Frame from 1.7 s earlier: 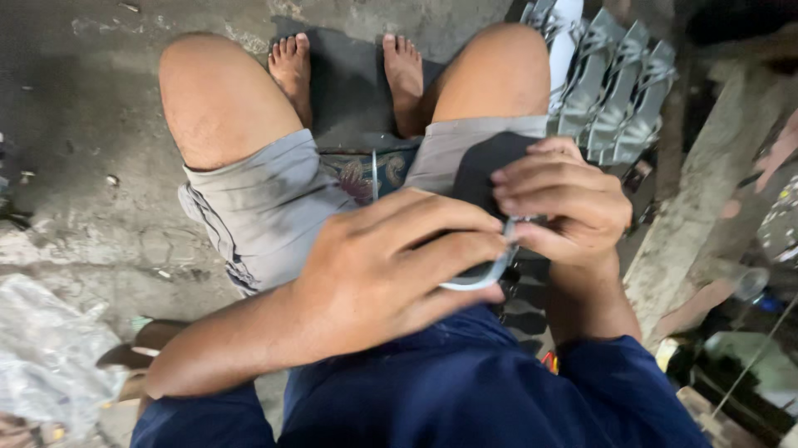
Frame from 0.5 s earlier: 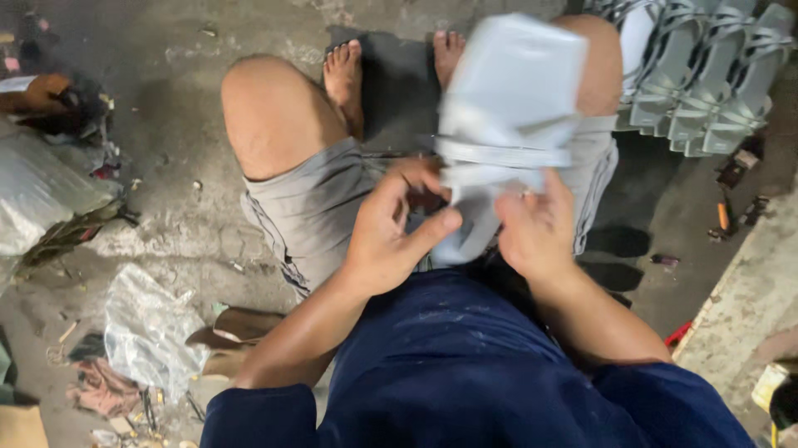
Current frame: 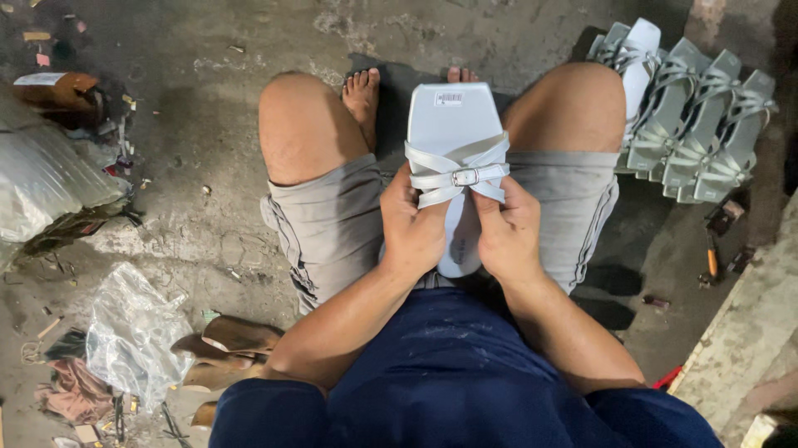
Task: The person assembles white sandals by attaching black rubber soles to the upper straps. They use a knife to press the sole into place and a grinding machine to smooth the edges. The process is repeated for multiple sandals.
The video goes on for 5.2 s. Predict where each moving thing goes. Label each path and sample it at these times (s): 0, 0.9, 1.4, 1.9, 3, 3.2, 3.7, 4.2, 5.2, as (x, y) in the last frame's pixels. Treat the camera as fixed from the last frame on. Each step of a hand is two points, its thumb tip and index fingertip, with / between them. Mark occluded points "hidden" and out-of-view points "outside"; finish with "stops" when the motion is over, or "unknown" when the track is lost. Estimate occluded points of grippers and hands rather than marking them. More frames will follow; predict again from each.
white strappy sandal: (455, 174) (399, 227) (395, 239) (392, 250) (395, 252) (392, 250) (394, 253) stops
black-handled tool: hidden hidden (517, 267) (474, 292) (469, 270) (470, 266) (470, 249) (470, 243) (480, 251)
left hand: (454, 180)/(449, 161) (415, 241)/(365, 139) (393, 248)/(365, 150) (402, 295)/(388, 183) (398, 280)/(394, 192) (396, 272)/(392, 197) (396, 264)/(392, 187) (393, 251)/(392, 183) (408, 281)/(392, 178)
right hand: (480, 187)/(469, 177) (439, 301)/(432, 258) (521, 288)/(514, 241) (437, 305)/(430, 291) (430, 286)/(424, 272) (428, 281)/(426, 267) (429, 265)/(426, 252) (430, 262)/(426, 248) (436, 278)/(431, 266)

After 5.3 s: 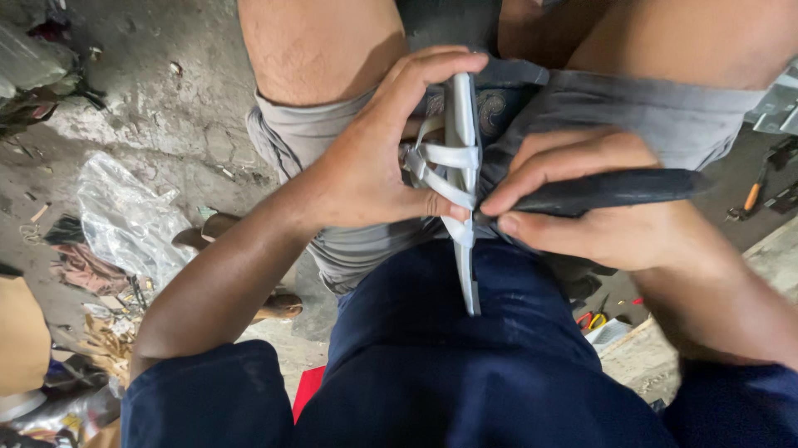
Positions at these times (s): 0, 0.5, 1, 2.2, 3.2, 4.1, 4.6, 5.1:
white strappy sandal: (459, 189) (476, 158) (491, 174) (493, 215) (454, 221) (455, 201) (462, 202) (448, 169)
black-handled tool: (586, 193) (601, 182) (643, 190) (683, 224) (550, 267) (557, 247) (551, 251) (540, 301)
left hand: (468, 225)/(468, 68) (487, 194)/(509, 79) (497, 183)/(538, 93) (535, 203)/(557, 152) (465, 268)/(498, 224) (469, 289)/(500, 191) (470, 294)/(512, 220) (469, 247)/(370, 88)
right hand: (512, 225)/(503, 205) (531, 192)/(528, 175) (550, 203)/(545, 179) (574, 227)/(576, 195) (494, 269)/(496, 258) (499, 273)/(491, 257) (501, 287)/(492, 273) (477, 264)/(501, 244)

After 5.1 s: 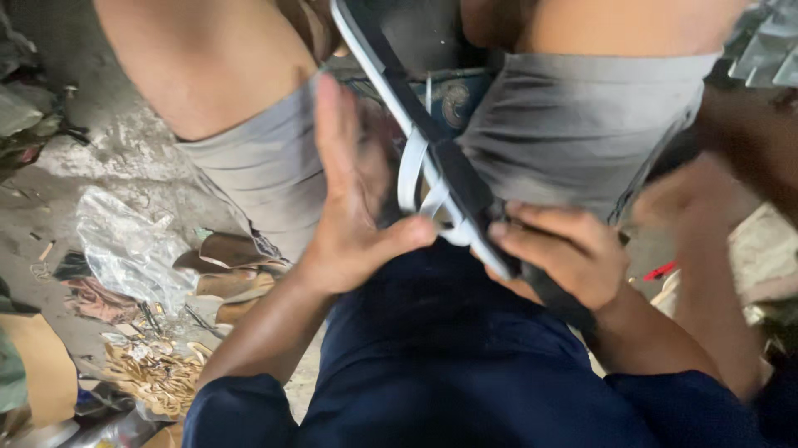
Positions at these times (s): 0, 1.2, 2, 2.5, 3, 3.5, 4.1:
white strappy sandal: (426, 149) (428, 164) (467, 187) (489, 193) (505, 210) (693, 209) (717, 157)
black-handled tool: (546, 284) (548, 265) (559, 234) (570, 237) (570, 215) (544, 226) (519, 237)
left hand: (453, 234)/(325, 70) (449, 278)/(466, 181) (445, 255)/(453, 153) (453, 259)/(470, 158) (460, 251)/(467, 155) (468, 218)/(551, 122) outside
right hand: (475, 249)/(497, 225) (480, 274)/(478, 261) (497, 262)/(492, 247) (504, 269)/(495, 253) (503, 257)/(493, 244) (559, 289)/(565, 215) (601, 183)/(596, 174)

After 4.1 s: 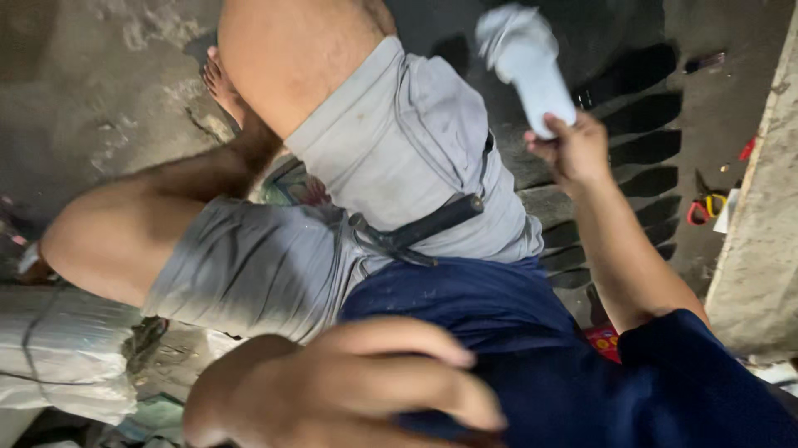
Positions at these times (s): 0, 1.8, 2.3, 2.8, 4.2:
white strappy sandal: (526, 68) outside stops
left hand: outside/(457, 437) (68, 241)/(30, 223) outside outside outside
right hand: (545, 113)/(541, 106) outside outside outside outside

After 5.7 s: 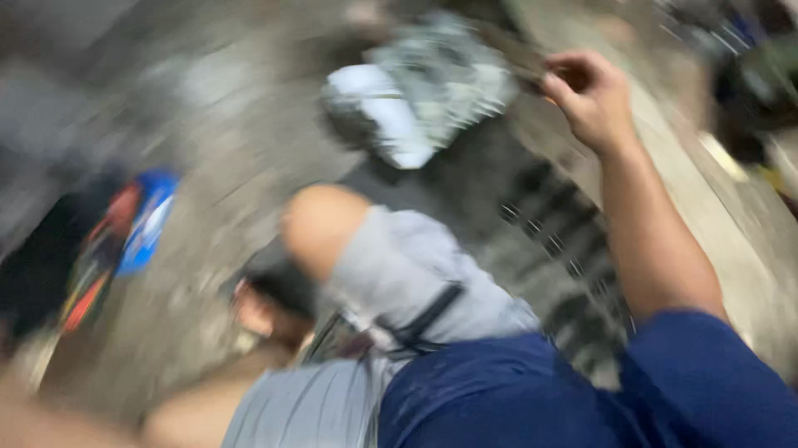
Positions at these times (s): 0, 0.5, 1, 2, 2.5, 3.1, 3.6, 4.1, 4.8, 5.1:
white strappy sandal with tan underside: hidden outside (396, 247) hidden hidden (96, 186) (204, 341) (299, 399) (267, 429) (264, 426)
black rubber sole: (125, 267) (283, 290) (302, 280) (353, 252) (353, 252) (353, 252) (379, 239) (445, 169) (381, 349) (379, 351)
left hand: (96, 231)/(66, 234) (269, 301)/(270, 300) (339, 301)/(318, 209) (270, 235)/(222, 218) (259, 242)/(215, 228) (98, 236)/(28, 279) (163, 319)/(75, 298) (273, 378)/(213, 349) (228, 438)/(241, 362) (230, 431)/(239, 362)
right hand: (545, 81)/(549, 65) outside/(795, 168) (464, 225)/(437, 221) unknown

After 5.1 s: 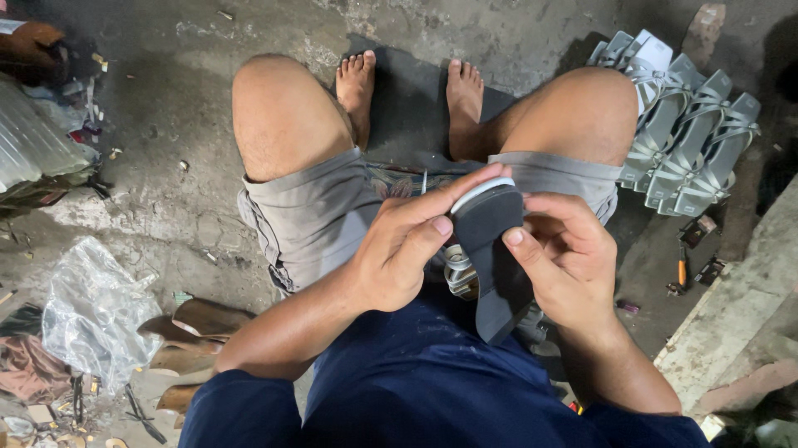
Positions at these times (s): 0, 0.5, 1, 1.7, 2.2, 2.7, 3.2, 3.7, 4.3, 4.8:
white strappy sandal with tan underside: (465, 243) (463, 236) (546, 164) (514, 172) (529, 202) (521, 191) (528, 212) (504, 216) (497, 214) (503, 213)
black rubber sole: (495, 259) (483, 260) (541, 207) (519, 212) (505, 237) (486, 237) (489, 249) (487, 197) (477, 199) (479, 198)
left hand: (450, 218)/(487, 169) (466, 216)/(472, 172) (432, 229)/(427, 172) (496, 245)/(487, 225) (504, 234)/(512, 190) (490, 203)/(490, 182) (509, 211)/(506, 192) (466, 206)/(458, 168) (524, 229)/(535, 212) (528, 232)/(539, 217)
right hand: (509, 237)/(524, 202) (497, 248)/(516, 207) (624, 207)/(644, 189) (574, 183)/(589, 172) (553, 214)/(563, 205) (545, 211)/(563, 198) (552, 223)/(554, 198) (543, 233)/(556, 209) (533, 233)/(543, 217) (539, 233)/(552, 219)

